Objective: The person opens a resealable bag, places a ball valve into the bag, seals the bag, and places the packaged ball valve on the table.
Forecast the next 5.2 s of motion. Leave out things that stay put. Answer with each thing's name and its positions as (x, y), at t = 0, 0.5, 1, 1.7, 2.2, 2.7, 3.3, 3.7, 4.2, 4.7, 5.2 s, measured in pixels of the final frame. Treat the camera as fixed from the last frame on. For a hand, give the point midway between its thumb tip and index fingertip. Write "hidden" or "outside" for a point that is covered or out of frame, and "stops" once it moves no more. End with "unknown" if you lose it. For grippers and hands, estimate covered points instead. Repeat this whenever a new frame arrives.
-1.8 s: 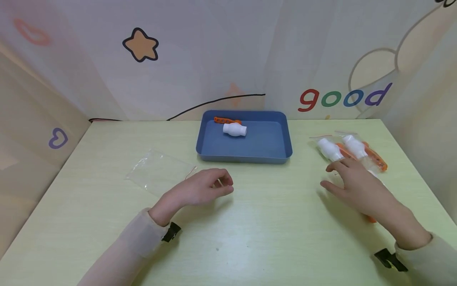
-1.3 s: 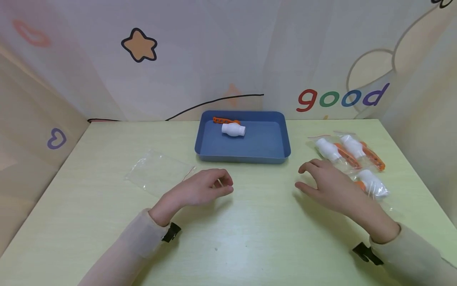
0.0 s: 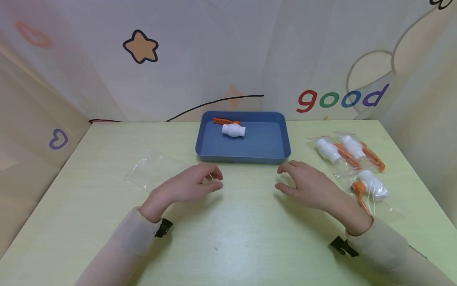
clear resealable bag with red zip line: (161, 174) (161, 174) (161, 174) (162, 175) (165, 178) (168, 179) (170, 181) (172, 183) (180, 184) (191, 186) (203, 186)
left hand: (224, 180) (213, 179) (199, 174) (186, 182) (188, 186) (188, 181) (190, 180) (194, 183) (201, 182) (211, 182) (222, 184)
right hand: (276, 179) (278, 181) (280, 181) (281, 181) (281, 181) (283, 179) (283, 179) (281, 180) (277, 178) (270, 180) (261, 184)

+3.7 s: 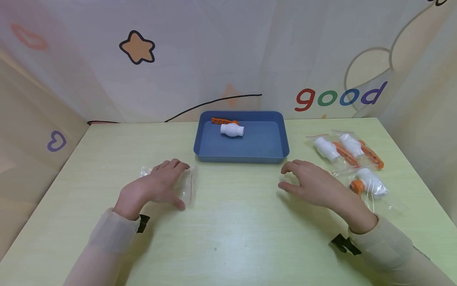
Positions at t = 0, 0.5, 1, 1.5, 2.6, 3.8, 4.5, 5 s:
clear resealable bag with red zip line: (170, 184) (177, 185) (189, 186) (200, 187) (218, 191) (222, 191) stops
left hand: (193, 183) (199, 183) (210, 182) (220, 184) (238, 191) (240, 190) (235, 190) (233, 188)
right hand: (280, 179) (276, 177) (269, 179) (259, 184) (242, 186) stops

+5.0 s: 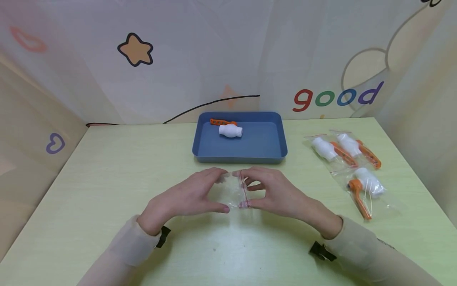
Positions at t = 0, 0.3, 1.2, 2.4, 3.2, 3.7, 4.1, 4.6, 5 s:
white ball valve with orange handle: (229, 130) (229, 130) (229, 130) (229, 130) (229, 129) (228, 131) (226, 135) (225, 138) (225, 140)
right hand: (239, 187) (243, 184) (246, 151) (237, 138) (235, 137) (235, 139) (232, 143) (231, 145) (235, 142)

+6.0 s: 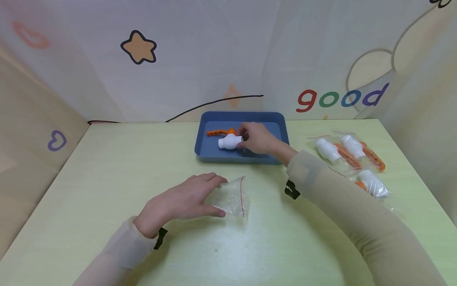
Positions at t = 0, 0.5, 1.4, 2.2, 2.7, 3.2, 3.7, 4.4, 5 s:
clear resealable bag with red zip line: (222, 196) (222, 197) (222, 196) (219, 192) (218, 192) (219, 190) (217, 188) (214, 185) (211, 182)
white ball valve with orange handle: (228, 140) (227, 137) (230, 136) (233, 138) (236, 139) (239, 140) (242, 144) stops
left hand: (228, 194) (229, 195) (228, 193) (226, 190) (225, 189) (225, 189) (223, 187) (220, 184) (217, 181)
right hand: (239, 141) (237, 138) (240, 136) (245, 138) (248, 140) (251, 142) (254, 145) (256, 147) (257, 148)

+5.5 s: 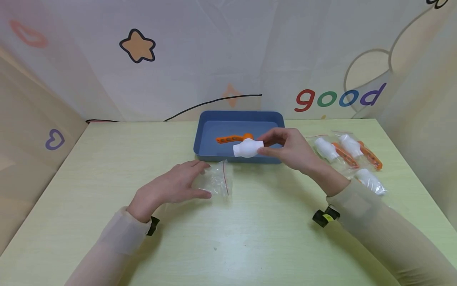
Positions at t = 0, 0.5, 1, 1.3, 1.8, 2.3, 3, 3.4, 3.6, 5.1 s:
clear resealable bag with red zip line: (207, 180) (207, 179) (206, 179) (206, 179) (206, 178) (208, 178) (211, 178) (214, 178) (214, 178) (224, 178)
white ball valve with orange handle: (246, 146) (250, 148) (257, 152) (260, 154) (260, 163) (256, 167) (252, 168) (251, 169) (250, 170) (243, 174)
left hand: (214, 178) (213, 178) (213, 177) (212, 177) (213, 177) (215, 177) (219, 178) (220, 178) (221, 178) (231, 179)
right hand: (259, 147) (264, 148) (269, 152) (272, 154) (272, 162) (269, 166) (266, 167) (264, 168) (264, 168) (256, 172)

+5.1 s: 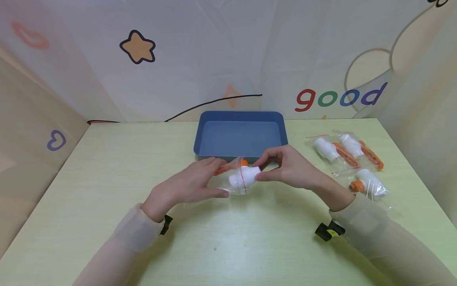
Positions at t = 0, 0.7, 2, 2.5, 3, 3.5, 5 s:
clear resealable bag with red zip line: (224, 178) (229, 178) (230, 174) (230, 172) (229, 169) (230, 167) (232, 167)
white ball valve with orange handle: (243, 174) (239, 176) (233, 174) (232, 173) (229, 168) (230, 166) (235, 178)
left hand: (231, 179) (235, 179) (237, 173) (237, 173) (234, 170) (234, 167) (229, 150)
right hand: (256, 172) (252, 174) (248, 173) (246, 172) (257, 159) (252, 174) (256, 158)

